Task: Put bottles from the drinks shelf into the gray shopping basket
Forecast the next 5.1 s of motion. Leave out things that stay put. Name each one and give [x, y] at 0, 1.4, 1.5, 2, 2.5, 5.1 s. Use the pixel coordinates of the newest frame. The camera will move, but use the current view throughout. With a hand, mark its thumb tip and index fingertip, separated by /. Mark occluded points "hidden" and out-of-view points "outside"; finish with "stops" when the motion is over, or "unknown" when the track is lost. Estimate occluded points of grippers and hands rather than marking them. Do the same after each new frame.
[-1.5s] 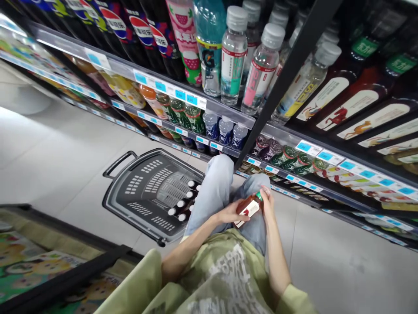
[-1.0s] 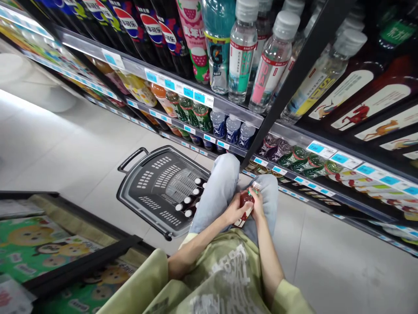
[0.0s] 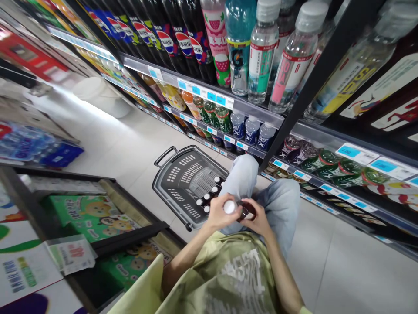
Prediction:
dark red tea bottle with white cap: [239, 210] [206, 178] [210, 176] [214, 179] [211, 173] hidden
left hand: [240, 207]/[234, 206] [206, 176]/[202, 174] [210, 175]/[207, 173] [213, 179]/[211, 176] [211, 172]/[208, 170] unknown
right hand: [239, 220]/[240, 205] [245, 207]/[247, 209] [247, 207]/[248, 209] [247, 205]/[249, 208] [242, 203]/[240, 204] unknown

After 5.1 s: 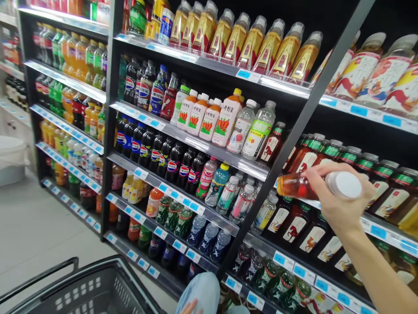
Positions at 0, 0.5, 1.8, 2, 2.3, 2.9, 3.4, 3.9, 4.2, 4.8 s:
dark red tea bottle with white cap: [312, 186] outside outside outside outside outside outside outside outside outside
right hand: [309, 169]/[315, 179] [214, 277]/[221, 293] [217, 295]/[212, 287] [218, 293]/[215, 288] [216, 287]/[214, 296] [211, 293]/[210, 288] outside outside outside outside

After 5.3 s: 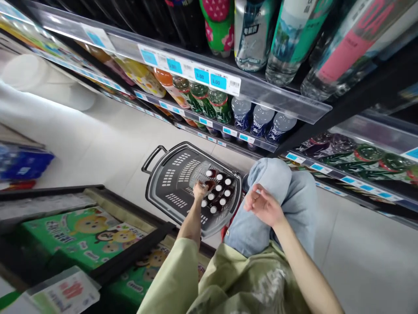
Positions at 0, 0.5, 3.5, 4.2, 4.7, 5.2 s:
dark red tea bottle with white cap: hidden hidden [280, 203] [283, 213] [272, 218] [278, 218]
left hand: [207, 186]/[204, 185] [214, 182]/[210, 180] [266, 215]/[262, 199] [274, 228]/[273, 207] [270, 232]/[260, 210] [266, 229]/[272, 224]

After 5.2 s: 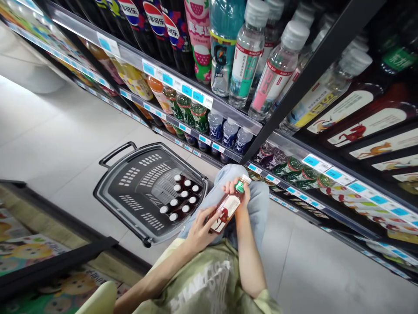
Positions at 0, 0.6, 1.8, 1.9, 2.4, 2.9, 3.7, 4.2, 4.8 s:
dark red tea bottle with white cap: [228, 208] [228, 211] [219, 204] [217, 203] [219, 203] [221, 203] [213, 202] [217, 206] [195, 223]
left hand: [219, 223]/[221, 211] [221, 229]/[221, 210] [216, 217]/[217, 206] [213, 215]/[211, 200] [216, 215]/[211, 201] [218, 216]/[213, 204] [203, 202]/[205, 200] [219, 211]/[215, 201] [195, 221]/[193, 210]
right hand: [244, 182]/[235, 185] [246, 184]/[238, 186] [236, 180]/[232, 178] [232, 180]/[231, 178] [236, 182]/[233, 180] [239, 184]/[235, 183] [233, 184]/[232, 182] [229, 180]/[235, 183] [188, 235]/[195, 204]

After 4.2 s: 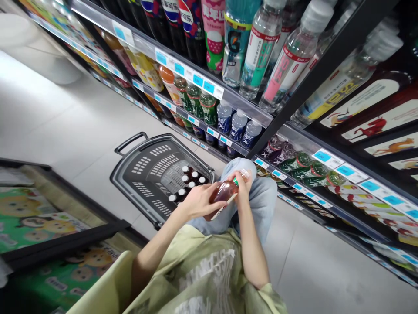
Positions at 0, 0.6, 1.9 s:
dark red tea bottle with white cap: [223, 195] [202, 209] [165, 186]
left hand: [225, 200]/[222, 191] [202, 208]/[200, 198] [164, 182]/[160, 185]
right hand: [236, 171]/[241, 175] [195, 220]/[202, 192] [181, 217]/[177, 218]

